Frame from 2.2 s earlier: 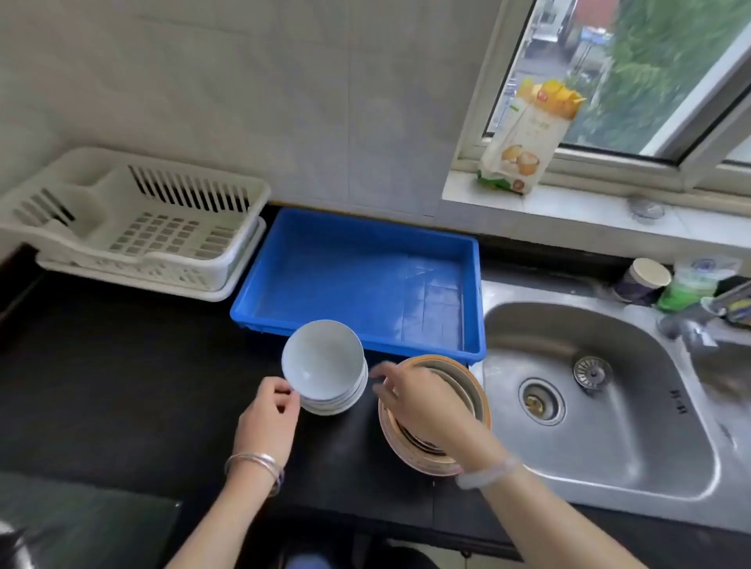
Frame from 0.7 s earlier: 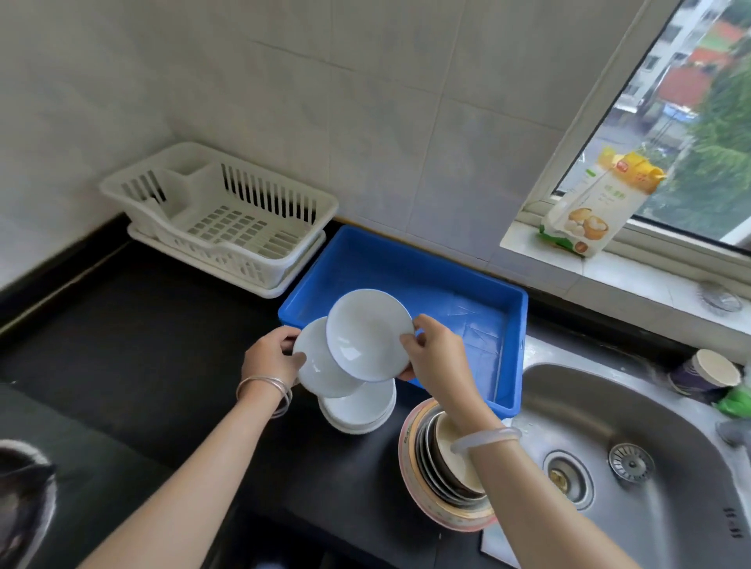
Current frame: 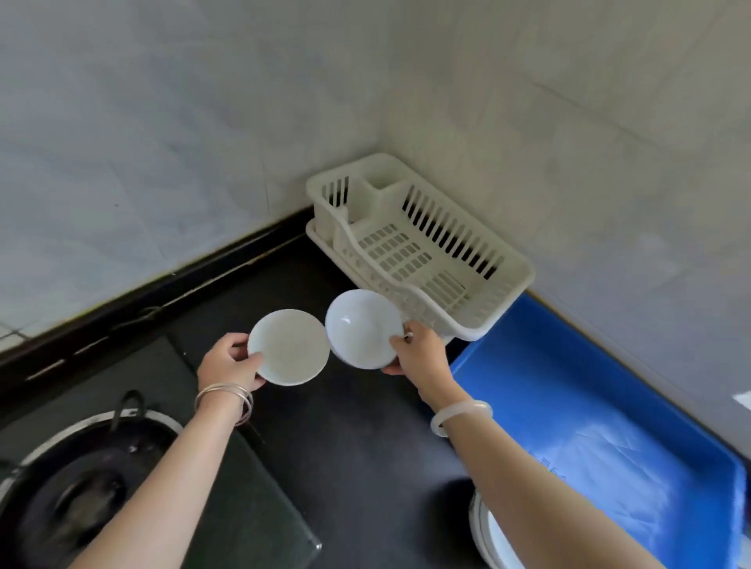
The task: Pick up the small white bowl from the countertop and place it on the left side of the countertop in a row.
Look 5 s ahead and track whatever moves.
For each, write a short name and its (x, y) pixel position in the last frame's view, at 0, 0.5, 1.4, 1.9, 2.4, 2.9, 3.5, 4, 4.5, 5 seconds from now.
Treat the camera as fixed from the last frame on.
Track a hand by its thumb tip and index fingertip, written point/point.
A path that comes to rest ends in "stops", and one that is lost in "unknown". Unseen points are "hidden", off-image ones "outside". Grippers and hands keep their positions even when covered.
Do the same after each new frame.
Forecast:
small white bowl: (365, 328) (309, 292) (299, 280) (283, 257) stops
small white bowl: (289, 347) (242, 312) (235, 301) (226, 287) stops
small white bowl: (499, 537) (499, 537) (499, 537) (499, 537) (499, 537) (499, 537) (510, 517) (514, 515) (560, 512) (581, 507)
small white bowl: hidden hidden hidden hidden hidden hidden hidden hidden (511, 527) (520, 505)
left hand: (260, 357)/(255, 337) (219, 329)/(210, 315) (227, 321)/(213, 315) (217, 302)/(209, 301) (217, 305)/(210, 300) (314, 363)/(317, 357) (492, 493)/(489, 469) (487, 496)/(482, 473) (492, 496)/(492, 481) (490, 472)/(501, 466)
right hand: (393, 337)/(392, 329) (334, 302)/(331, 298) (313, 295)/(326, 284) (297, 273)/(308, 263) (294, 267)/(302, 264) (379, 323)/(365, 321) (562, 516)/(562, 512) (576, 518)/(574, 516) (625, 531)/(626, 536) (651, 532)/(649, 537)

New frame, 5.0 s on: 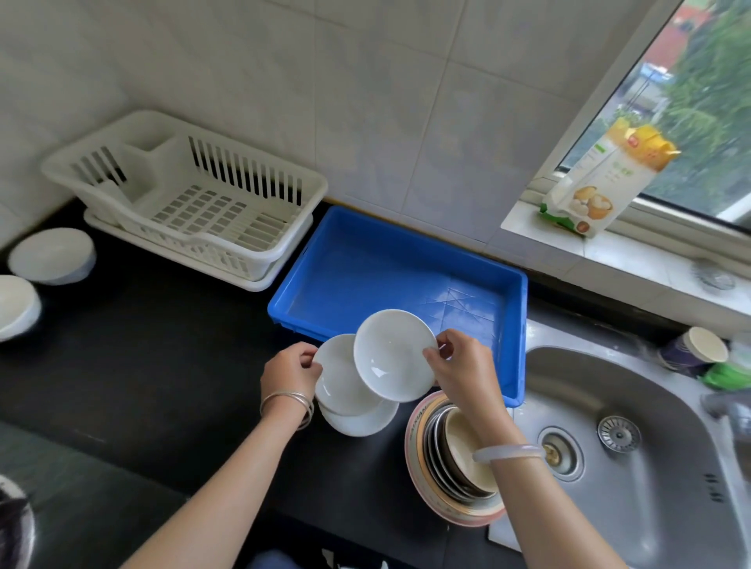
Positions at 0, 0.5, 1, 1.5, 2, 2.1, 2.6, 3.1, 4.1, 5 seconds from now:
small white bowl: (395, 354) (279, 325) (140, 300) (126, 295) (129, 294) (128, 293) (108, 282) stops
small white bowl: (346, 375) (212, 357) (62, 355) (39, 346) (46, 346) stops
small white bowl: (359, 417) (359, 417) (359, 417) hidden hidden hidden hidden hidden (358, 393) (380, 373)
left hand: (314, 362)/(323, 354) (172, 368)/(171, 353) (36, 387)/(22, 376) (21, 377)/(4, 370) (29, 375)/(23, 372) (28, 373)/(22, 370) (27, 371)/(21, 368) (31, 374)/(28, 372) (322, 400)/(318, 380) (325, 405)/(323, 386)
right hand: (429, 345)/(430, 349) (322, 318)/(317, 318) (183, 300)/(184, 293) (172, 298)/(166, 291) (161, 302)/(175, 288) (158, 303)/(175, 288) (137, 290)/(156, 277) (137, 284)/(153, 279) (384, 374)/(392, 371) (414, 367)/(412, 361)

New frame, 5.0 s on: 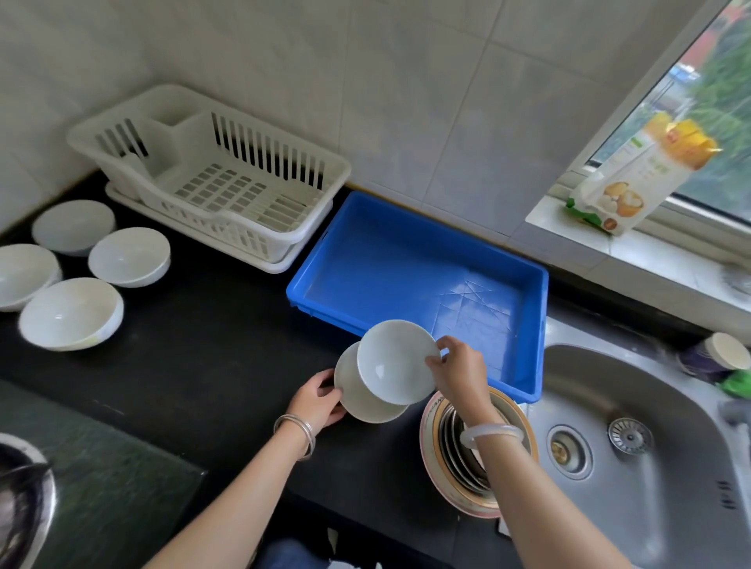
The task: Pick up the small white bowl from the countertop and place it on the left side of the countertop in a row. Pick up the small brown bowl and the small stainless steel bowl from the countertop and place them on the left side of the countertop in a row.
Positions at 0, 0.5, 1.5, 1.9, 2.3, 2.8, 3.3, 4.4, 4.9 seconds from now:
small white bowl: (398, 361) (369, 329) (207, 288) (203, 290) (194, 284) stops
wider white bowl: (365, 389) (320, 365) (155, 355) (156, 353) (158, 352) (150, 351) (141, 347) stops
small brown bowl: (473, 452) (473, 452) (473, 452) (473, 452) (473, 452) (473, 452) (473, 452) (540, 455) (566, 436)
left hand: (341, 390)/(338, 371) (288, 379)/(281, 357) (107, 387)/(95, 372) (108, 385)/(99, 370) (109, 385)/(98, 370) (117, 389)/(111, 383) (352, 379)/(359, 377) (457, 412)/(457, 407) (461, 413)/(464, 408)
right hand: (432, 357)/(430, 351) (401, 330)/(404, 326) (242, 293)/(247, 286) (233, 298)/(239, 290) (224, 296)/(230, 289) (230, 295)/(234, 291) (417, 343)/(406, 341) (527, 425)/(534, 427) (551, 425)/(562, 435)

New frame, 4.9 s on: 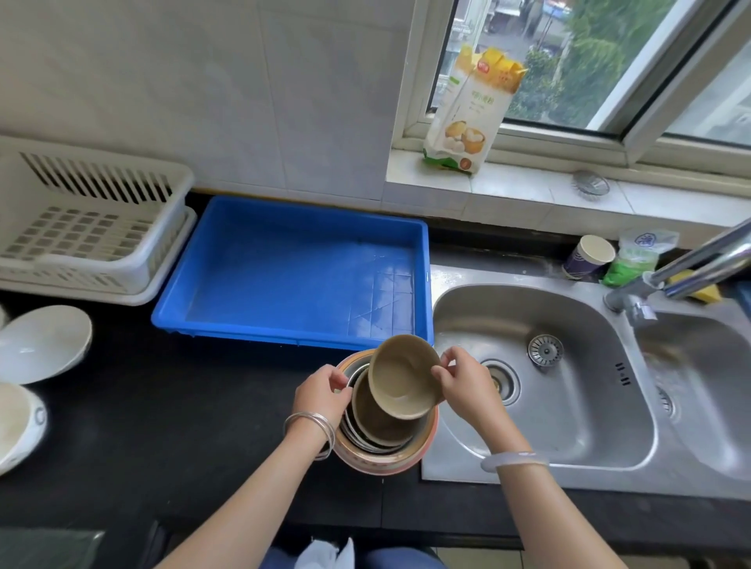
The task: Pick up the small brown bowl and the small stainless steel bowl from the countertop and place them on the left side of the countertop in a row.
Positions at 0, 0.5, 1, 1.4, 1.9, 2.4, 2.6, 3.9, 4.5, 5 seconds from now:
small brown bowl: (406, 375) (417, 375) (414, 358) (354, 324) (143, 364) (121, 368) (110, 368) stops
small brown bowl: (383, 417) (379, 407) (377, 401) (306, 359) (95, 438) (80, 455) (86, 452) (72, 452) stops
stainless steel bowl: hidden hidden hidden (368, 400) (368, 400) (368, 400) (368, 400) (368, 400) (380, 402) (407, 388)
left hand: (348, 384)/(349, 378) (358, 381)/(354, 374) (348, 367)/(347, 373) (267, 353)/(263, 358) (55, 470)/(38, 475) (41, 490)/(25, 496) (45, 487)/(32, 489) (302, 390)/(305, 384) (336, 392)/(336, 378) (349, 388)/(346, 390)
right hand: (435, 367)/(442, 373) (443, 369)/(449, 374) (442, 356)/(436, 351) (387, 323)/(383, 318) (195, 353)/(190, 350) (164, 364)/(168, 352) (154, 364)/(154, 354) (385, 358)/(383, 359) (415, 378)/(420, 379) (438, 377)/(443, 378)

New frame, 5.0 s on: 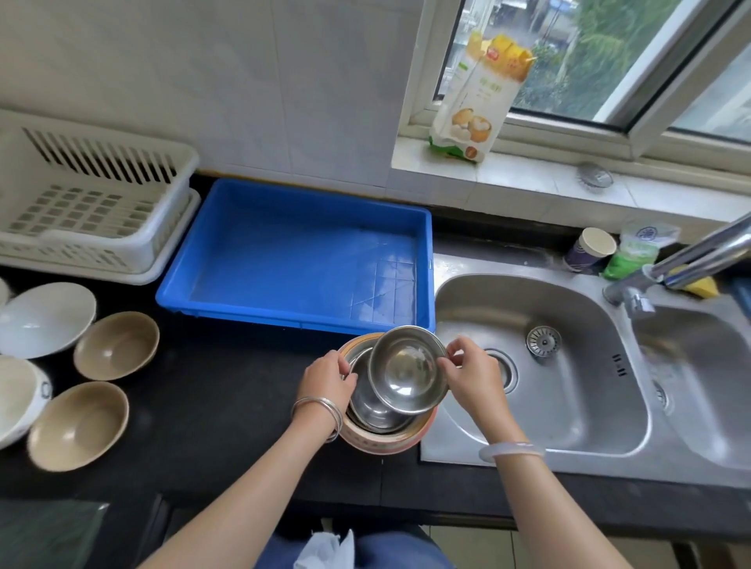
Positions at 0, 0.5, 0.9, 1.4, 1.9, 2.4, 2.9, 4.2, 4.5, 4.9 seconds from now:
stainless steel bowl: (410, 370) (388, 331) (290, 327) (198, 361) (191, 360) stops
stainless steel bowl: (375, 401) (351, 367) (257, 383) (187, 442) (176, 443) (174, 441) (166, 444) (159, 446) stops
stainless steel bowl: hidden (368, 381) (368, 381) (368, 381) (368, 381) (368, 381) (368, 381) (388, 385) stops
left hand: (352, 369)/(349, 371) (316, 351)/(315, 350) (207, 391)/(202, 393) (134, 468)/(127, 470) (124, 471)/(116, 470) (116, 470)/(114, 464) (104, 465)/(105, 451) (349, 381)/(343, 365) stops
right hand: (440, 361)/(445, 362) (420, 327)/(418, 325) (331, 316)/(329, 314) (242, 347)/(236, 345) (228, 349)/(228, 345) (227, 349)/(229, 342) (237, 345)/(240, 339) (422, 364)/(421, 355) (421, 364)/(422, 360) (415, 363)/(420, 355)

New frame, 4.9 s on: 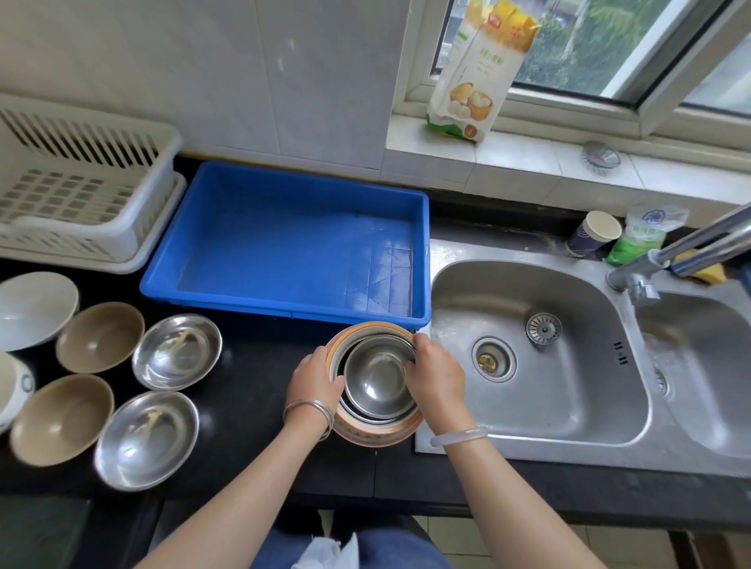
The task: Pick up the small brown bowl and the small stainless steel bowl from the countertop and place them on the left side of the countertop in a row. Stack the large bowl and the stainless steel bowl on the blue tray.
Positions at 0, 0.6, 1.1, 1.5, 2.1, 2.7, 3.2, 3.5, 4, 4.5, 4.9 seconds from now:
stainless steel bowl: (380, 375) (402, 352) (408, 354) (415, 355) (364, 317) (267, 346) (264, 352) (259, 349) stops
stainless steel bowl: hidden (374, 389) (375, 388) (376, 386) (300, 355) (228, 449) (235, 446) (236, 442) (228, 444) stops
left hand: (341, 372)/(334, 358) (337, 364)/(333, 341) (338, 359)/(338, 339) (340, 349)/(336, 347) (254, 330)/(255, 332) (197, 407)/(202, 408) (211, 399)/(218, 397) (206, 401)/(220, 386) (253, 374)/(262, 364) (314, 376)/(318, 369) (314, 367)/(317, 366)
right hand: (410, 354)/(415, 346) (438, 339)/(437, 356) (441, 341)/(442, 357) (449, 342)/(451, 362) (391, 306)/(391, 320) (313, 334)/(307, 342) (309, 332)/(302, 339) (292, 337)/(292, 338) (379, 324)/(372, 310) (415, 369)/(415, 379) (416, 378)/(415, 392)

